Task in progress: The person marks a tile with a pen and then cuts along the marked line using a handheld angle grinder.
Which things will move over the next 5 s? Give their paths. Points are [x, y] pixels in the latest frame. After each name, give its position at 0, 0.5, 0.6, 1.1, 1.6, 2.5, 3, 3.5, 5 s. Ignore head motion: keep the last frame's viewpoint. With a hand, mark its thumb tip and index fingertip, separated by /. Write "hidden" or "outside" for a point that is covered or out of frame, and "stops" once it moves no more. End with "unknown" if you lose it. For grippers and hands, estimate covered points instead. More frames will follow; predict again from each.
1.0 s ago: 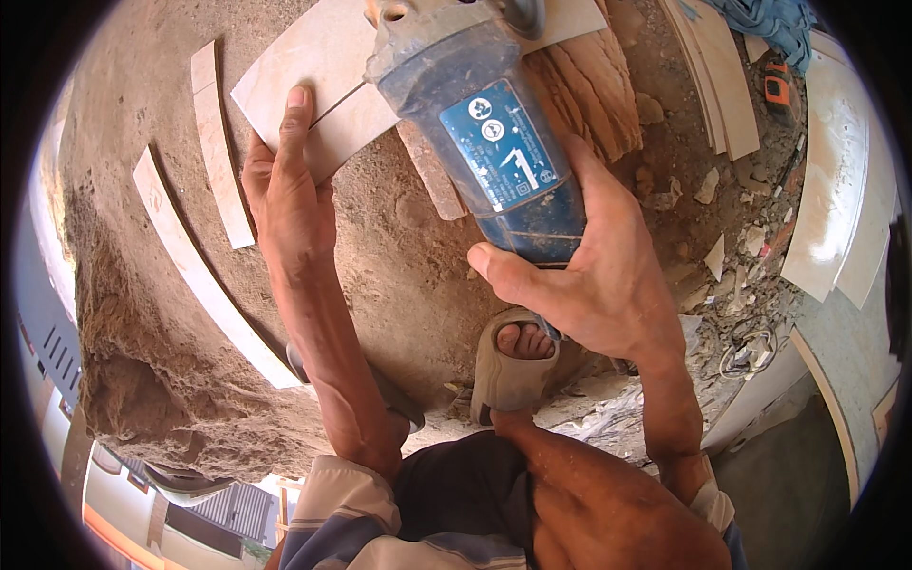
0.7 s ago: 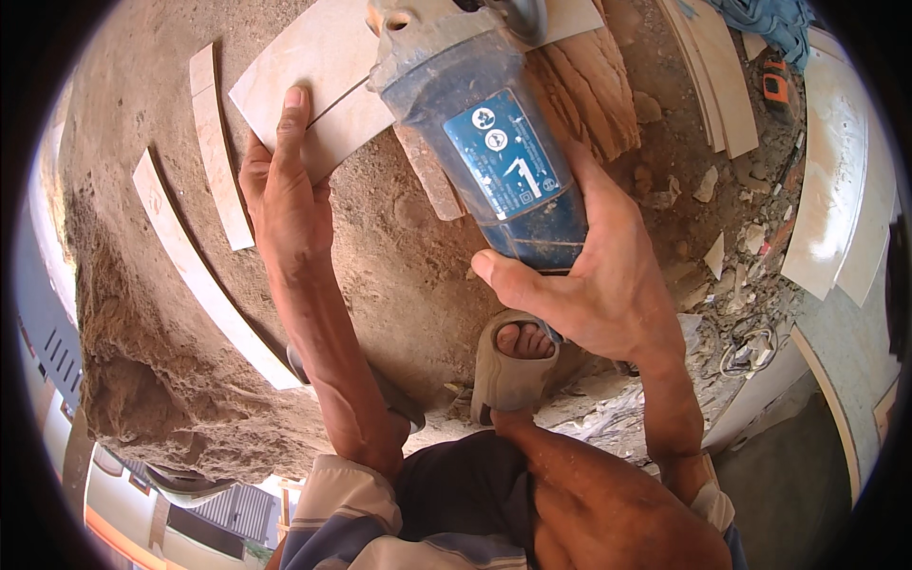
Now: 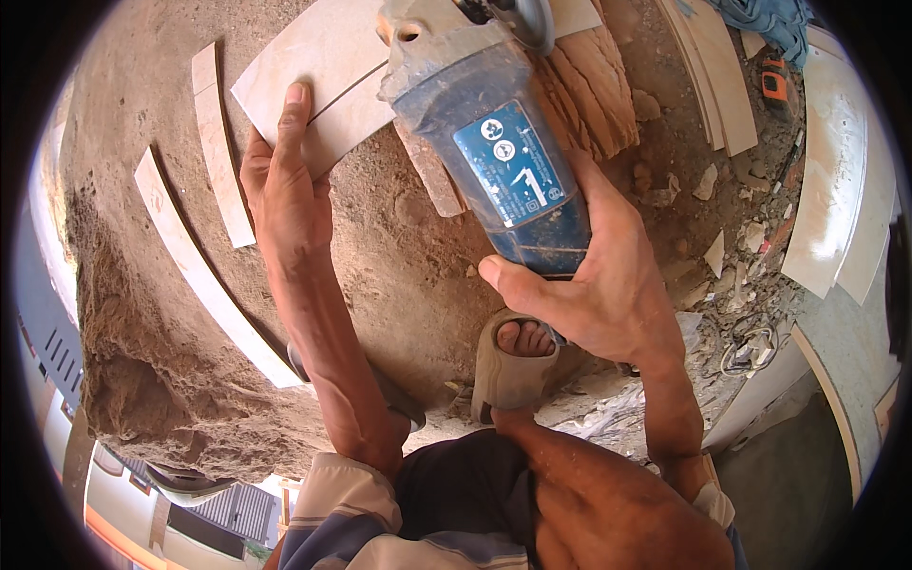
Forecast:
blue angle grinder: [494, 135] [502, 148] [503, 150] [510, 157] [504, 159] [497, 136] [491, 127] stops
left hand: [297, 89]/[307, 89] [297, 87]/[309, 87] [299, 87]/[311, 87] [302, 84]/[321, 94] [301, 79]/[320, 113] [309, 82]/[319, 104] [303, 79]/[319, 108] [304, 79]/[321, 105] [305, 79]/[318, 90]
right hand: [493, 265]/[522, 183] [499, 276]/[530, 195] [500, 277]/[533, 197] [505, 286]/[539, 205] [509, 296]/[544, 214] [501, 278]/[538, 203] [493, 262]/[526, 188] [488, 252]/[522, 175] [497, 252]/[527, 177]

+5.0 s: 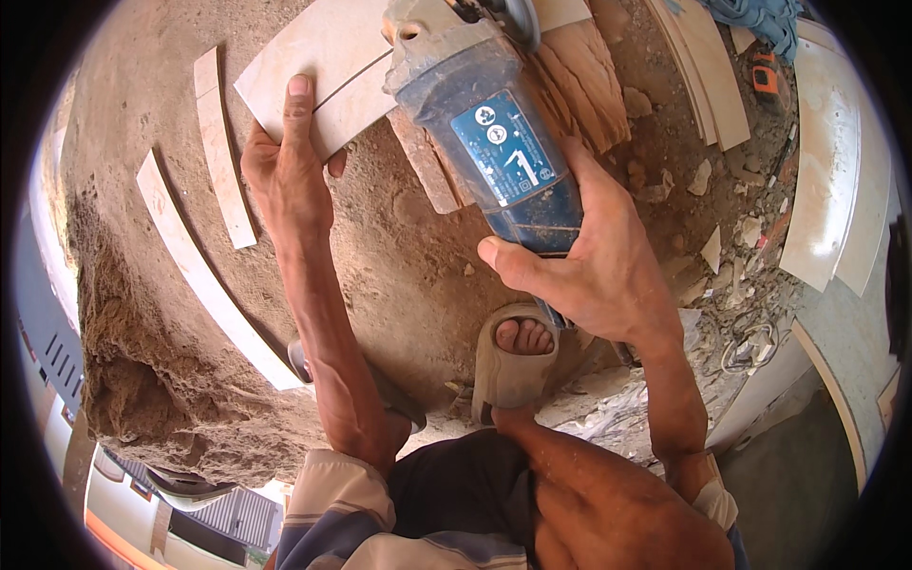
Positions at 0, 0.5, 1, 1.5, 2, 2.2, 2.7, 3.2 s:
blue angle grinder: [487, 121] [497, 131] [607, 143] [678, 152] [568, 158] [561, 177] [658, 218] [677, 256]
short narrow white tile strip: [361, 107] [362, 105] [402, 108] [322, 225] [311, 221] stops
left hand: [305, 81]/[318, 93] [306, 80]/[317, 99] [314, 104]/[299, 102] [263, 181]/[264, 186] [367, 200]/[394, 147] [465, 203]/[543, 159] [523, 190]/[481, 119] [360, 113]/[305, 11]
right hand: [493, 246]/[522, 173] [499, 253]/[529, 184] [577, 335]/[613, 204] [609, 308]/[644, 213] [512, 333]/[558, 234] [505, 335]/[563, 226] [587, 312]/[647, 260] [636, 295]/[683, 288]

